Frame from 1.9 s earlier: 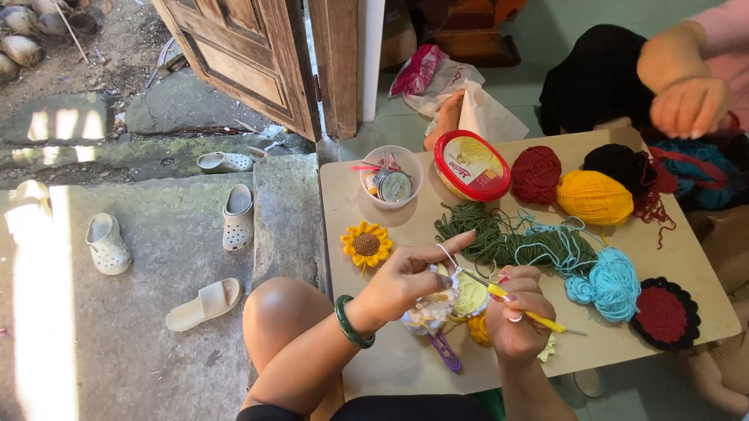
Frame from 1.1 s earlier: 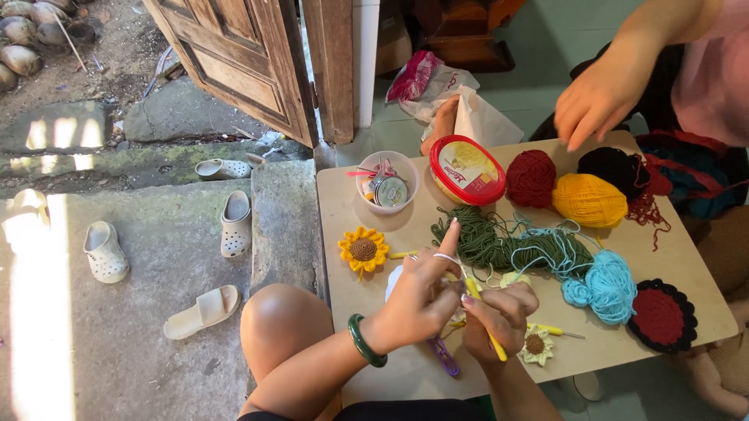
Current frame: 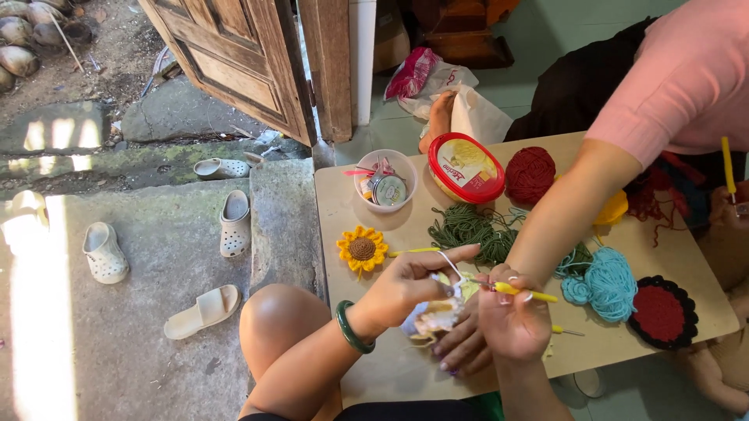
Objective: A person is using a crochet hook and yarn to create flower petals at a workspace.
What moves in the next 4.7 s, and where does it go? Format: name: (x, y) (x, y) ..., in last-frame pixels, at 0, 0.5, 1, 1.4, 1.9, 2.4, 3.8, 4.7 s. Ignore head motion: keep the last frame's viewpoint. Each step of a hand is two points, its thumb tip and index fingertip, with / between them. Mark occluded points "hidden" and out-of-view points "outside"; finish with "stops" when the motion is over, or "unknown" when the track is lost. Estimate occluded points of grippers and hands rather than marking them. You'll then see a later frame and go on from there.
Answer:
yellow-handled crochet hook: (513, 290) (493, 296) (511, 279) (503, 258) (486, 246) (495, 272) (505, 265) (515, 282)
white and yellow crochet flower: (438, 313) (451, 296) (463, 297) (465, 288) (439, 283) (446, 284) (455, 296) (438, 293)
left hand: (443, 294)/(453, 291) (461, 282)/(463, 268) (446, 277)/(455, 234) (449, 275)/(427, 207) (428, 298)/(418, 297) (441, 272)/(448, 249) (451, 280)/(426, 202) (430, 276)/(428, 222)
right hand: (522, 294)/(513, 285) (478, 283)/(476, 289) (501, 279)/(502, 277) (511, 265)/(508, 246) (491, 248)/(481, 233) (486, 276)/(479, 268) (483, 261)/(479, 259) (488, 277)/(483, 274)

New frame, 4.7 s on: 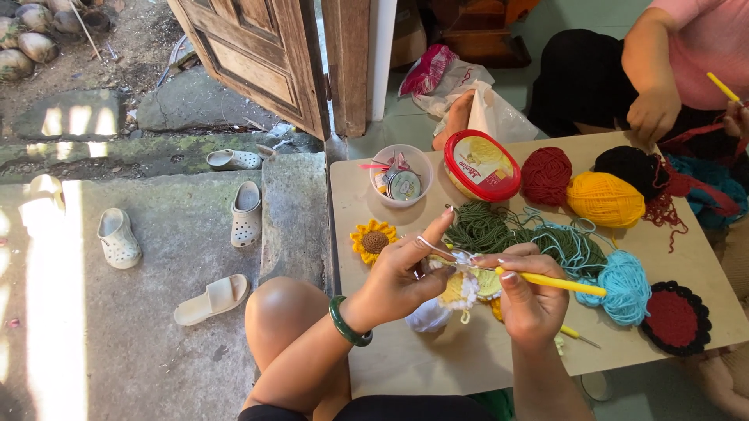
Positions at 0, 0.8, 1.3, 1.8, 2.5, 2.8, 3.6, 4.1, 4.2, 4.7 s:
yellow-handled crochet hook: (534, 278) (536, 304) (510, 318) (527, 309) (528, 308) (545, 305) (544, 300) (531, 279) (529, 279) (527, 304)
white and yellow crochet flower: (455, 287) (462, 285) (466, 279) (480, 287) (481, 287) (470, 297) (449, 300) (463, 293) (462, 292) (457, 298)
left hand: (447, 269)/(448, 216) (448, 270)/(456, 223) (459, 265)/(435, 200) (467, 277)/(453, 202) (466, 282)/(455, 207) (463, 281)/(447, 197) (474, 291)/(463, 210) (479, 283)/(469, 216) (479, 277)/(464, 210) (473, 275)/(437, 193)
right hand: (506, 272)/(501, 270) (499, 286)/(503, 277) (491, 293)/(495, 290) (508, 290)/(510, 295) (509, 300)/(510, 296) (519, 297)/(520, 294) (522, 296)/(515, 287) (528, 276)/(522, 270) (524, 275)/(519, 270) (497, 294)/(503, 287)

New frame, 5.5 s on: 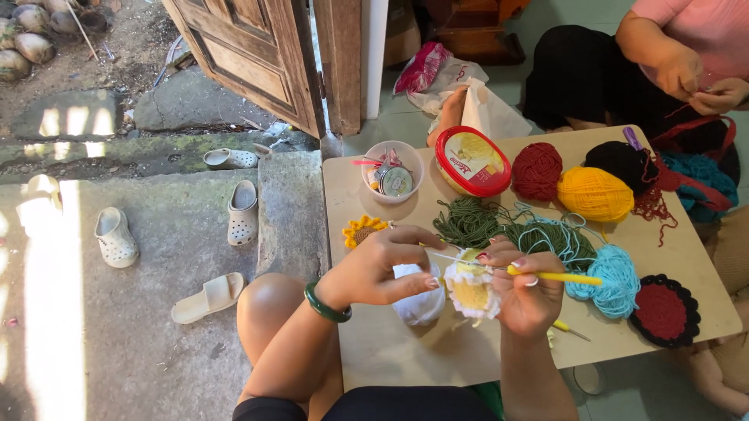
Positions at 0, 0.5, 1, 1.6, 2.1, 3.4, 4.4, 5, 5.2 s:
yellow-handled crochet hook: (544, 275) (506, 304) (498, 312) (503, 291) (507, 284) (514, 270) (508, 301) (520, 301) (525, 294)
white and yellow crochet flower: (472, 291) (451, 284) (445, 291) (432, 292) (427, 296) (421, 303) (446, 299) (432, 300) (431, 299)
left hand: (438, 283)/(425, 277) (470, 269)/(468, 218) (458, 269)/(461, 213) (447, 269)/(435, 191) (445, 272)/(447, 198) (445, 288)/(474, 226) (459, 281)/(466, 216) (447, 282)/(455, 273) (447, 281)/(454, 276)
right hand: (535, 280)/(521, 271) (478, 292)/(472, 281) (468, 299)/(466, 289) (485, 285)/(484, 278) (494, 281)/(491, 277) (506, 270)/(495, 272) (490, 294)/(493, 291) (503, 296)/(502, 293) (512, 294)/(509, 286)

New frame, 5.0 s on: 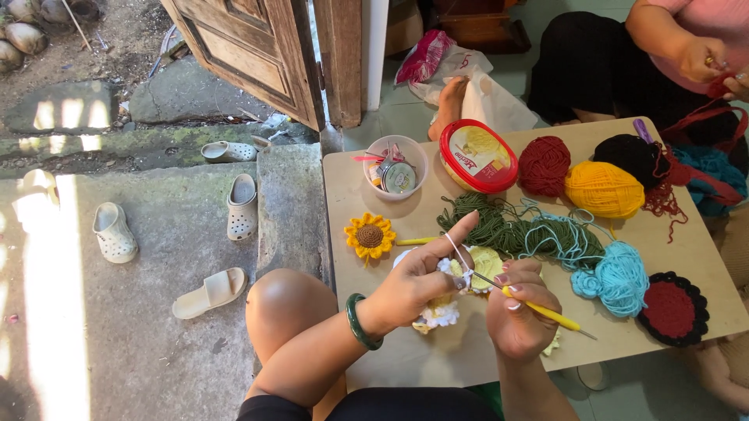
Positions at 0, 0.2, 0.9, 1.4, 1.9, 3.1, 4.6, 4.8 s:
yellow-handled crochet hook: (530, 304) (535, 298) (517, 314) (530, 308) (525, 302) (535, 290) (539, 269) (548, 273)
white and yellow crochet flower: (439, 304) (438, 303) (449, 312) (440, 309) (447, 311) (451, 309) (470, 287) (466, 287)
left hand: (454, 285)/(463, 276) (455, 284)/(462, 279) (471, 293)/(493, 238) (460, 286)/(467, 284) (463, 288)/(462, 287) (470, 283)/(472, 287) (463, 270)/(461, 215) (456, 268)/(452, 207)
right hand: (512, 298)/(511, 296) (522, 297)/(519, 289) (501, 301)/(499, 301) (510, 301)/(511, 298) (506, 297)/(501, 287) (525, 294)/(523, 284) (524, 265)/(511, 262) (531, 268)/(517, 265)

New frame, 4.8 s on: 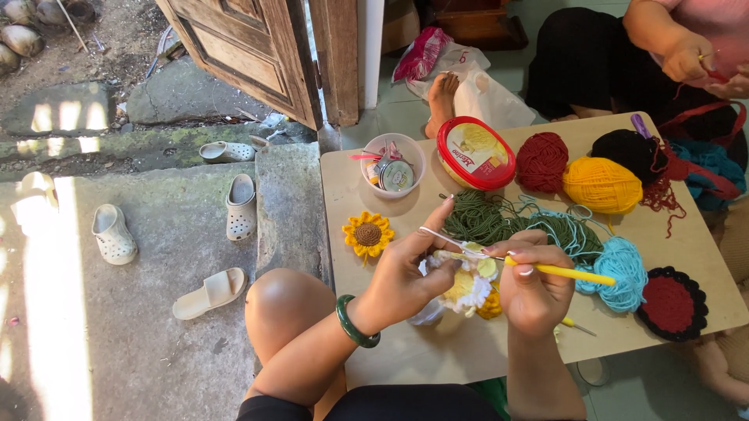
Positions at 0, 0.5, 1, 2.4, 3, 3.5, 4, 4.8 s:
yellow-handled crochet hook: (545, 269) (544, 277) (523, 301) (517, 281) (504, 287) (505, 291) (506, 295) (500, 287)
white and yellow crochet flower: (463, 284) (465, 280) (462, 272) (464, 271) (449, 238) (444, 241) (441, 245) (439, 277)
left hand: (453, 265)/(448, 204) (447, 261)/(450, 211) (443, 254)/(447, 211) (461, 269)/(431, 182) (462, 249)/(417, 188) (447, 250)/(425, 216) (441, 245)/(418, 196) (442, 260)/(414, 180)
right hand: (528, 264)/(514, 262) (515, 268)/(506, 264) (493, 276)/(493, 268) (498, 277)/(491, 269) (475, 274)/(478, 268) (489, 278)/(485, 282) (494, 283)/(488, 282) (476, 280)/(469, 274)

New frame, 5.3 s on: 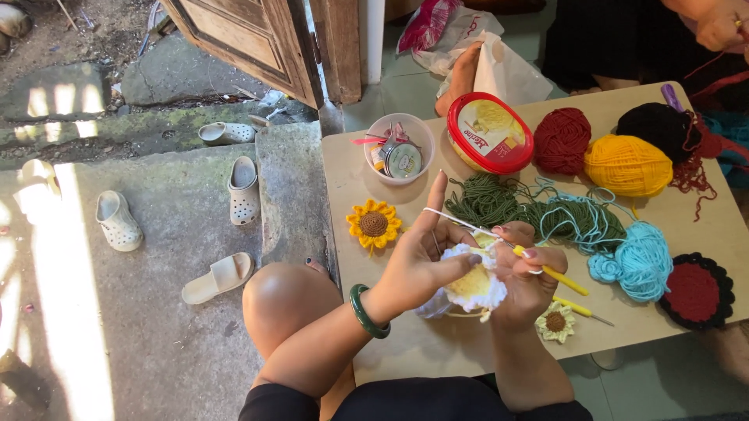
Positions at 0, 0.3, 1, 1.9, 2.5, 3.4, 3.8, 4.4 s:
yellow-handled crochet hook: (538, 263) (529, 269) (540, 272) (542, 282) (541, 280) (505, 308) (519, 306) (521, 288)
white and yellow crochet flower: (472, 281) (467, 273) (451, 266) (465, 263) (463, 261) (457, 257) (460, 248) (480, 253)
left hand: (475, 262)/(439, 177) (470, 256)/(429, 176) (451, 249)/(424, 174) (461, 247)/(434, 183) (455, 243)/(442, 188) (460, 246)/(434, 188) (464, 244)/(436, 202) (486, 258)/(439, 169)
right hand: (534, 262)/(526, 260) (511, 258)/(503, 255) (522, 267)/(508, 260) (526, 274)/(513, 265) (516, 264)/(505, 258) (477, 297)/(478, 287) (496, 292)/(493, 279) (497, 271)/(493, 265)

